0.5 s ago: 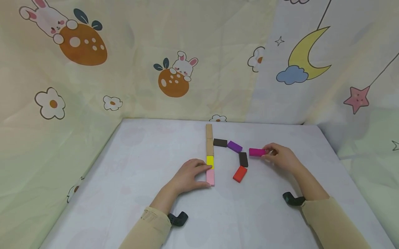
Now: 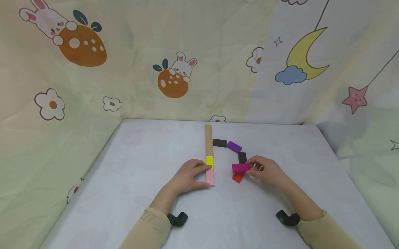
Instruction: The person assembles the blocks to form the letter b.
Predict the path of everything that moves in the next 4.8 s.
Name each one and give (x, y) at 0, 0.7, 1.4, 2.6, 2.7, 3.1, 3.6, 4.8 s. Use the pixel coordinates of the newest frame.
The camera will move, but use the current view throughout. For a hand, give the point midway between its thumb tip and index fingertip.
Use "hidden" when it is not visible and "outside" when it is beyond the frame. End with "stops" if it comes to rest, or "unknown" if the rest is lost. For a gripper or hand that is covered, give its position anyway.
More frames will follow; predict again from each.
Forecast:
magenta block: (241, 167) (225, 182) stops
right hand: (249, 170) (232, 184) (230, 184) (233, 181) (233, 181) (230, 183) (235, 176) unknown

